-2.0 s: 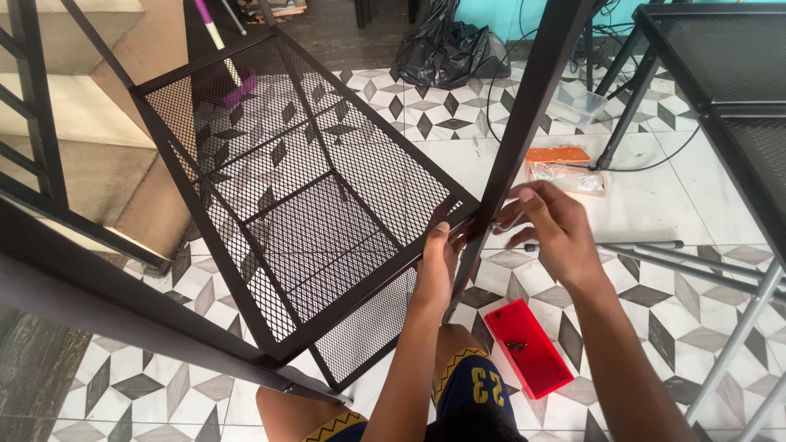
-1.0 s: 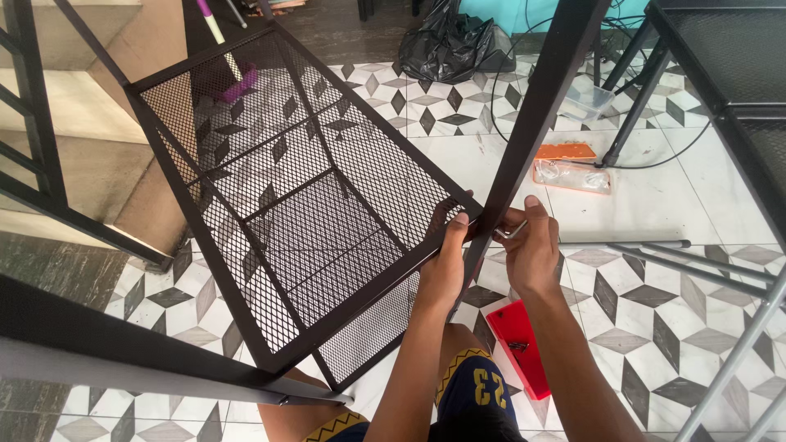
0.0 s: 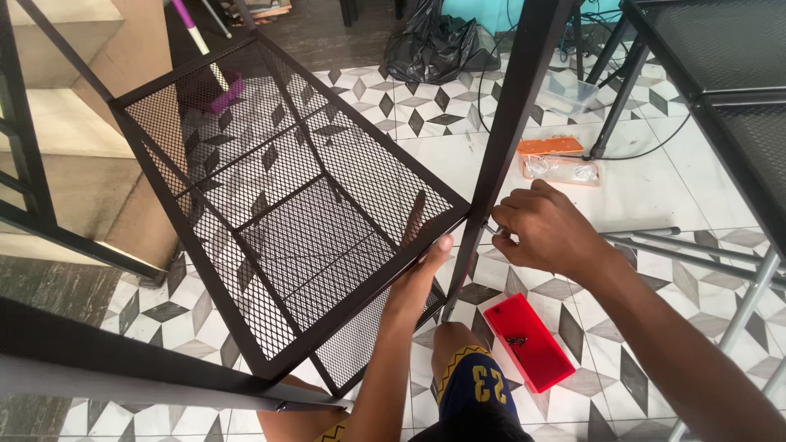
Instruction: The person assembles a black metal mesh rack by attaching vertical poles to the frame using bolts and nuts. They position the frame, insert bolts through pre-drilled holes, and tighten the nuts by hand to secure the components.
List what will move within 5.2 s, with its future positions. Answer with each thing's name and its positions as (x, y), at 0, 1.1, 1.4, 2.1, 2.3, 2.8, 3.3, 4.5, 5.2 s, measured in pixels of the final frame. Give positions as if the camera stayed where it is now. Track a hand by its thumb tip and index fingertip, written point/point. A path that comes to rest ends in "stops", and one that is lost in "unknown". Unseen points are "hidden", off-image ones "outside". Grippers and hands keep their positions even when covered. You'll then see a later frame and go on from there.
black metal mesh rack: (289, 199) (286, 206) (285, 204) (281, 198) (280, 199) (299, 190) (280, 205) (242, 204) (220, 188)
silver hex key: (494, 230) (487, 245) (489, 239) (490, 232) (492, 234) (496, 226) (497, 234) (431, 175) (441, 273)
left hand: (446, 241)/(437, 234) (436, 225)/(462, 210) (435, 219)/(468, 230) (441, 219)/(473, 239) (442, 215)/(470, 216) (454, 211)/(461, 222) outside/(397, 381) (341, 306)/(370, 302) (403, 221)/(417, 202)
right hand: (501, 237)/(508, 230) (481, 245)/(482, 250) (483, 236)/(490, 226) (484, 226)/(500, 232) (488, 227)/(503, 242) (494, 221)/(505, 236) (494, 239)/(499, 236) (431, 168)/(430, 170) (434, 277)/(436, 279)

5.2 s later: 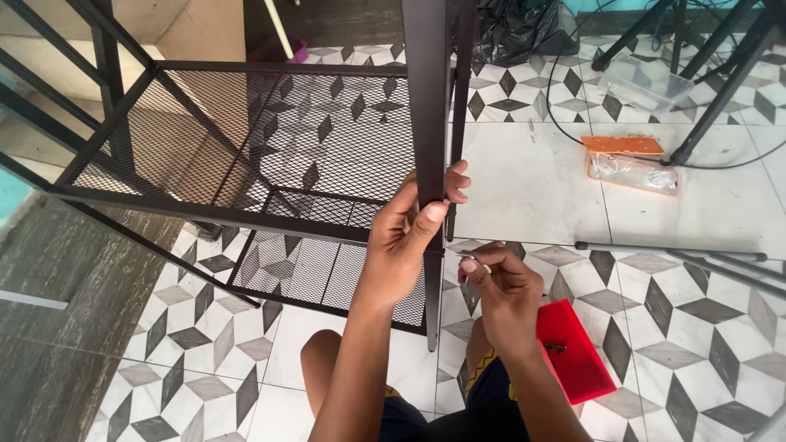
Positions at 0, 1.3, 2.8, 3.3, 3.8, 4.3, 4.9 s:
black metal mesh rack: (268, 147) (256, 148) (376, 210) (376, 210) (376, 210) (376, 210) (274, 134)
silver hex key: (474, 259) (453, 274) hidden hidden hidden hidden hidden
left hand: (443, 205)/(460, 186) (445, 206)/(462, 195) (306, 295)/(317, 284) (418, 358)/(421, 349) (406, 364)/(409, 353) (390, 312)/(395, 303) (463, 254)/(445, 225)
right hand: (466, 262)/(467, 264) (455, 294)/(455, 264) (464, 316)/(457, 313) (424, 346)/(414, 323) (422, 337)/(416, 327) (459, 409)/(458, 403) (497, 334)/(486, 328)

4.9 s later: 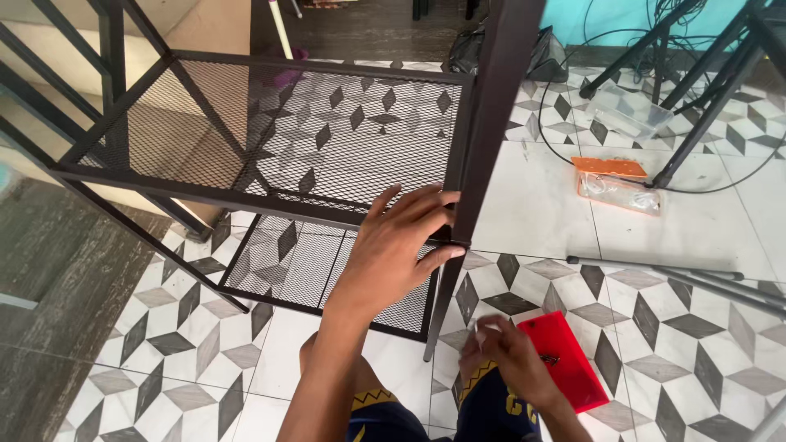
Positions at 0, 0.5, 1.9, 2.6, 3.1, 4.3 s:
right hand: (484, 339)/(474, 333) (484, 274)/(480, 268) (462, 257)/(470, 254) (477, 248)/(460, 274) (468, 289)/(479, 259) (454, 259)/(474, 257)

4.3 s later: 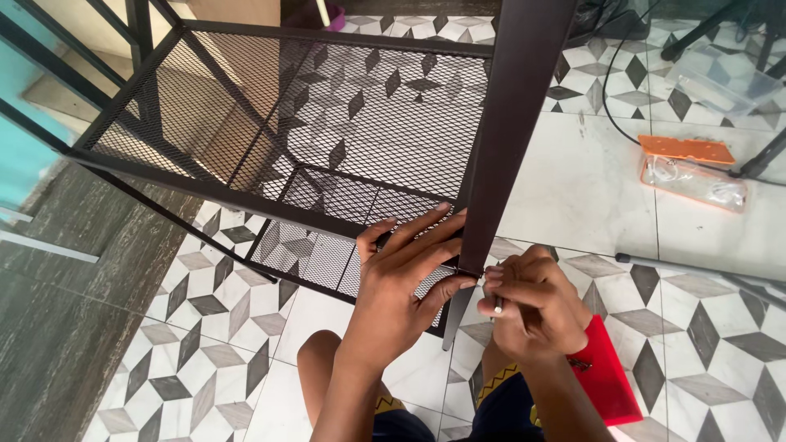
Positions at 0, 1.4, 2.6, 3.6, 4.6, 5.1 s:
black metal mesh rack: (301, 129) (321, 129) (420, 76) (463, 128) (463, 128) (438, 153)
silver hex key: (495, 292) hidden hidden (468, 331) (402, 362) (402, 362)
left hand: (473, 286)/(469, 249) (117, 165)/(80, 159) (213, 221)/(211, 216) (397, 327)/(381, 308) (382, 329)/(395, 341) (383, 329)/(394, 343)
right hand: (476, 285)/(500, 283) (459, 307)/(472, 299) (607, 171)/(618, 162) (479, 334)/(461, 323) (484, 306)/(466, 302) (359, 292)/(319, 302)

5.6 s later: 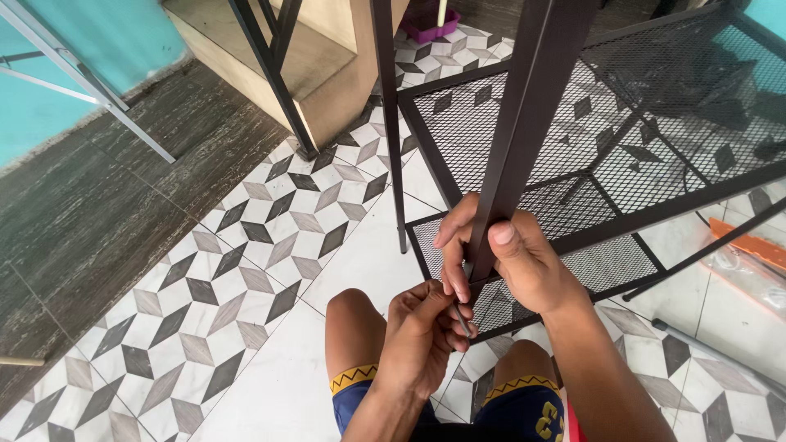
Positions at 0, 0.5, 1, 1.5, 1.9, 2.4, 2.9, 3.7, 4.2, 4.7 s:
silver hex key: (461, 317) (463, 321) (453, 307) (455, 293) (454, 295) (461, 296) (463, 288) (464, 277) (461, 278) hidden
left hand: (447, 286)/(454, 299) (456, 299)/(464, 303) (467, 321)/(468, 322) (456, 302)/(454, 286) (443, 289)/(455, 290) (451, 290)/(461, 311) (447, 285)/(468, 324) (452, 275)/(473, 320) (447, 273)/(455, 298) (432, 249)/(457, 300)
right hand: (503, 225)/(446, 245) (498, 230)/(444, 254) (504, 232)/(450, 257) (513, 230)/(472, 255) (508, 224)/(463, 247) (508, 221)/(461, 243) (511, 219)/(464, 241) (535, 198)/(476, 213) (485, 216)/(475, 217) (481, 213)/(474, 210)

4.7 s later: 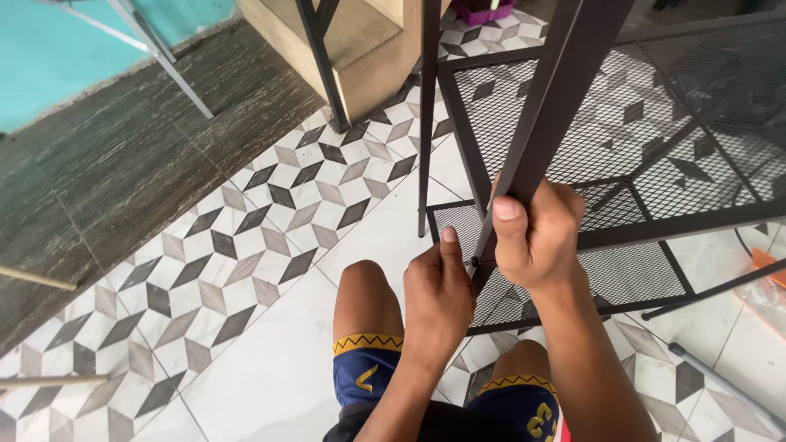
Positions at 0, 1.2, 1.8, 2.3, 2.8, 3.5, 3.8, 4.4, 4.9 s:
black metal mesh rack: (639, 135) (657, 145) (662, 148) (679, 166) (674, 182) (643, 210) (629, 210) stops
silver hex key: hidden hidden hidden (486, 273) (461, 231) (427, 174) (413, 150) hidden hidden
left hand: (447, 228)/(463, 283) (458, 261)/(456, 276) (457, 263)/(453, 286) (457, 232)/(487, 270) (460, 259)/(485, 298) (382, 175)/(391, 189) (403, 145)/(409, 157) (414, 141)/(413, 157) (413, 135)/(424, 160)
right hand: (501, 195)/(495, 194) (493, 216)/(486, 214) (523, 220)/(510, 222) (563, 245)/(509, 232) (551, 287)/(512, 293) (527, 139)/(510, 134) (432, 95)/(429, 97) (436, 104)/(442, 114) (436, 106)/(443, 115)

